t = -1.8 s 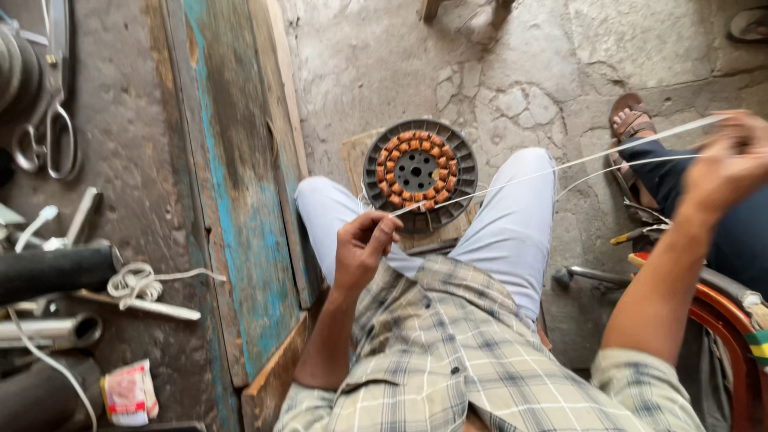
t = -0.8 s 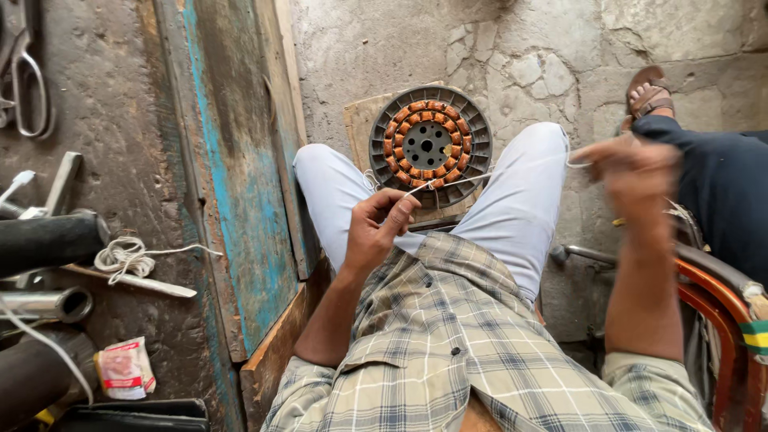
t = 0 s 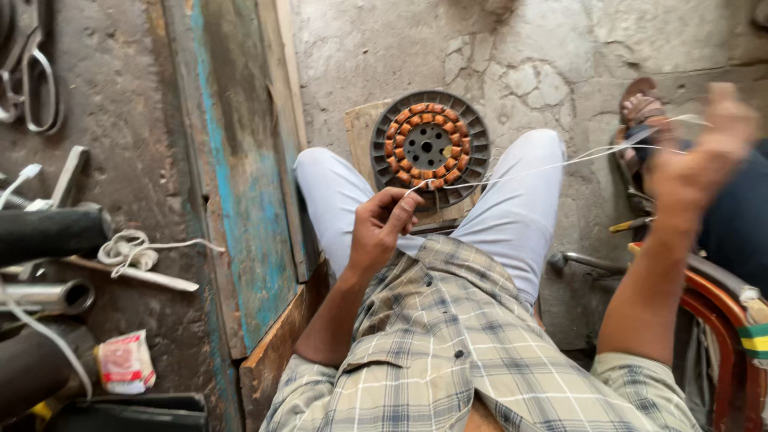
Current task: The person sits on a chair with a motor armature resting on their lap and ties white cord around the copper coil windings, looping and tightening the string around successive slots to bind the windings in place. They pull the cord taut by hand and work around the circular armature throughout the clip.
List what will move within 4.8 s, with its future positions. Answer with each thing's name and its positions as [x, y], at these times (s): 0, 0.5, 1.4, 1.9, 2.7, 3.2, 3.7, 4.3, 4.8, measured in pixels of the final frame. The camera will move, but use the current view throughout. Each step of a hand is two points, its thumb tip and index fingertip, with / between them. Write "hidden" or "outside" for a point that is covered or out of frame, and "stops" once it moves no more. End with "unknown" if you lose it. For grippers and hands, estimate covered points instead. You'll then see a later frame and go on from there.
white binding cord: [528, 170] [545, 161] [468, 183] [468, 185] [451, 177] [449, 133] [447, 123] [442, 128] [427, 120]
left hand: [410, 200]/[420, 202] [412, 194]/[421, 197] [421, 208]/[428, 207] [423, 216]/[430, 216] [437, 186]/[436, 172] [447, 183]/[442, 168] [444, 172]/[443, 157] [430, 178]/[438, 168] [430, 178]/[430, 172]
right hand: [652, 120]/[706, 104] [743, 102]/[761, 105] [522, 198]/[513, 194] [495, 201]/[499, 171] [458, 203]/[457, 194] [458, 192]/[463, 183] [454, 186]/[459, 178] [450, 190]/[454, 183] [430, 161]/[437, 151]

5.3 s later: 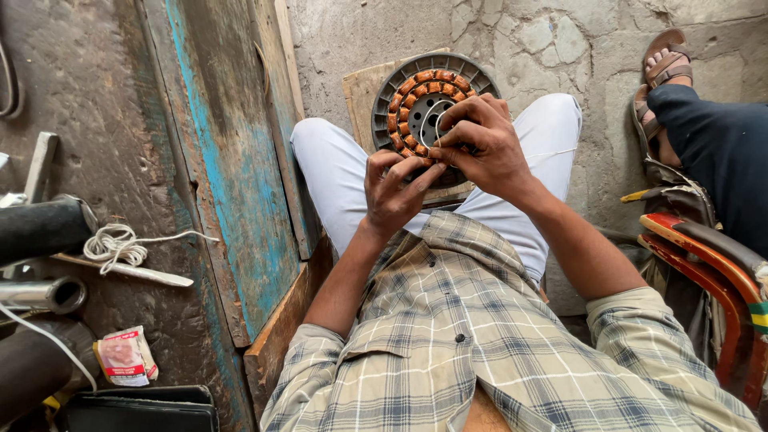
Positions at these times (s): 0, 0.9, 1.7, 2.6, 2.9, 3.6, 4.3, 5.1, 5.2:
white binding cord: [432, 108] [434, 105] [538, 153] [497, 196] [499, 193] [503, 186] [504, 170] [458, 182] [457, 181]
motor armature with copper coils: [433, 119] [436, 118] [442, 127] [454, 116] [455, 117] [449, 123] stops
left hand: [429, 174]/[443, 167] [441, 171]/[441, 160] [450, 178]/[447, 167] [460, 167]/[466, 167] [464, 167]/[465, 166] [461, 176]/[454, 177] [460, 175]/[452, 174] stops
right hand: [433, 155]/[445, 146] [441, 145]/[449, 134] [575, 184]/[603, 124] [512, 198]/[493, 215] [515, 193]/[496, 213] [523, 187]/[502, 210] [531, 164]/[507, 197] [463, 223]/[468, 234] [468, 221]/[469, 234]

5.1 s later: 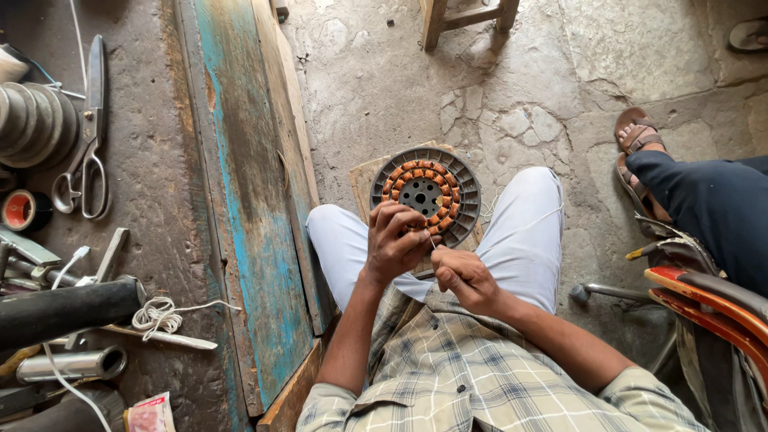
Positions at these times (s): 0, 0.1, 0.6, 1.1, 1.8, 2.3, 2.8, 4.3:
white binding cord: [433, 244] [433, 243] [433, 245] [437, 246] [443, 252] [443, 241] [443, 241] [477, 295]
left hand: [440, 240]/[425, 236] [438, 239]/[425, 236] [437, 239]/[426, 233] [439, 241]/[426, 240] [444, 246]/[430, 231] [433, 238]/[430, 231] [436, 235]/[434, 228] [470, 312]/[465, 301]
right hand: [438, 276]/[448, 288] [442, 274]/[448, 287] [444, 265]/[443, 282] [456, 264]/[458, 282] [457, 284]/[459, 297] [455, 271]/[460, 285] [455, 271]/[458, 286] [487, 297]/[492, 291]

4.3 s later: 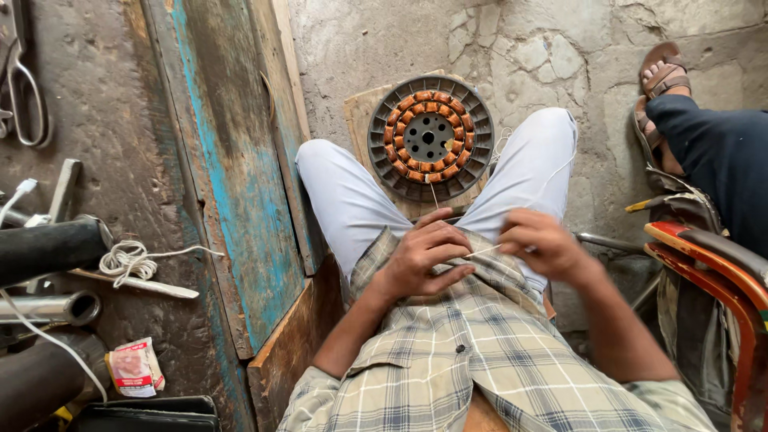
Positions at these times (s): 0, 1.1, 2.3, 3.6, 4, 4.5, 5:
white binding cord: [480, 251] [433, 181] [430, 192] [409, 156] [433, 231] [431, 199] [378, 166]
left hand: [471, 268]/[466, 257] [294, 178]/[312, 189] [331, 185]/[351, 192] [242, 158]/[262, 153] [441, 241]/[439, 222] [419, 213]/[402, 172] [350, 169]/[310, 147]
right hand: [490, 253]/[496, 246] [565, 190]/[568, 182] [521, 205]/[529, 191] [544, 162]/[550, 152] [452, 237]/[455, 223] [465, 223]/[468, 212] [494, 191]/[497, 178]

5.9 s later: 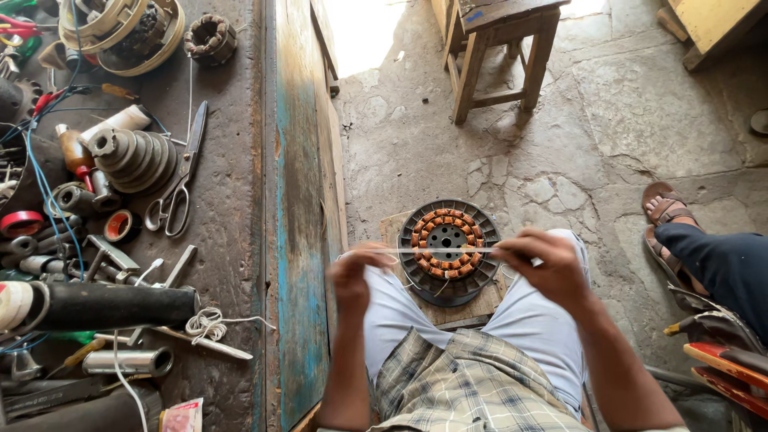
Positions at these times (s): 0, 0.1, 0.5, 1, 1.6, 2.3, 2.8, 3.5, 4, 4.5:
white binding cord: [438, 250] [431, 231] [444, 261] [444, 267] [445, 267] [454, 277] [435, 241] [452, 322] [438, 320] [435, 318]
left hand: [364, 255]/[380, 258] [299, 237]/[314, 232] [431, 270]/[434, 271] [445, 281]/[446, 257] [451, 275]/[452, 255] [449, 283]/[451, 275] [299, 267]/[319, 258] [463, 300]/[470, 287] [432, 271]/[437, 261] [443, 273]/[448, 262]
right hand: [497, 257]/[499, 247] [536, 225]/[538, 220] [467, 267]/[471, 256] [458, 276]/[459, 265] [458, 273]/[457, 262] [470, 280]/[469, 268] [560, 227]/[561, 217] [473, 321]/[464, 312] [488, 278]/[478, 270] [464, 276]/[458, 261]

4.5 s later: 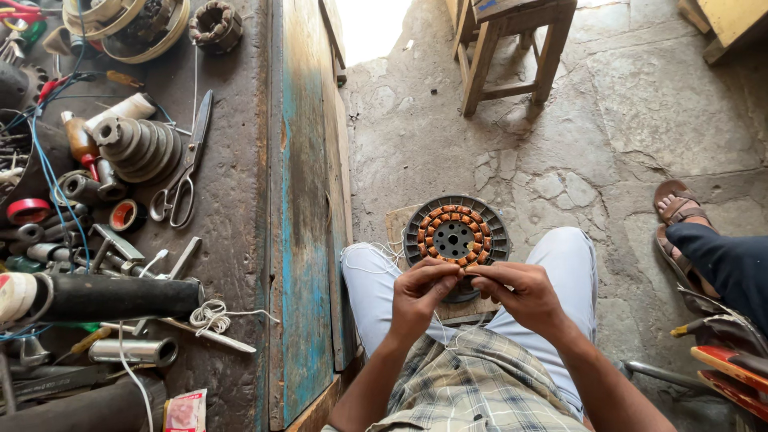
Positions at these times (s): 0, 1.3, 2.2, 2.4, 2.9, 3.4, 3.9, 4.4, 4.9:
white binding cord: [442, 326] [445, 345] [444, 338] [439, 331] [442, 327] [428, 318] [430, 335] [429, 349] [438, 341]
left hand: [452, 281]/[457, 270] [463, 281]/[450, 276] [458, 271]/[447, 267] [456, 271]/[446, 265] [439, 279]/[431, 251] [431, 271]/[424, 244] [435, 287]/[424, 259] [438, 302]/[427, 280] [450, 304]/[446, 298]
right hand: [473, 284]/[467, 269] [486, 267]/[495, 267] [490, 271]/[493, 268] [489, 263]/[490, 260] [477, 251]/[483, 252] [462, 243]/[467, 243] [447, 237]/[451, 235] [442, 248]/[445, 245] [444, 270]/[448, 264]

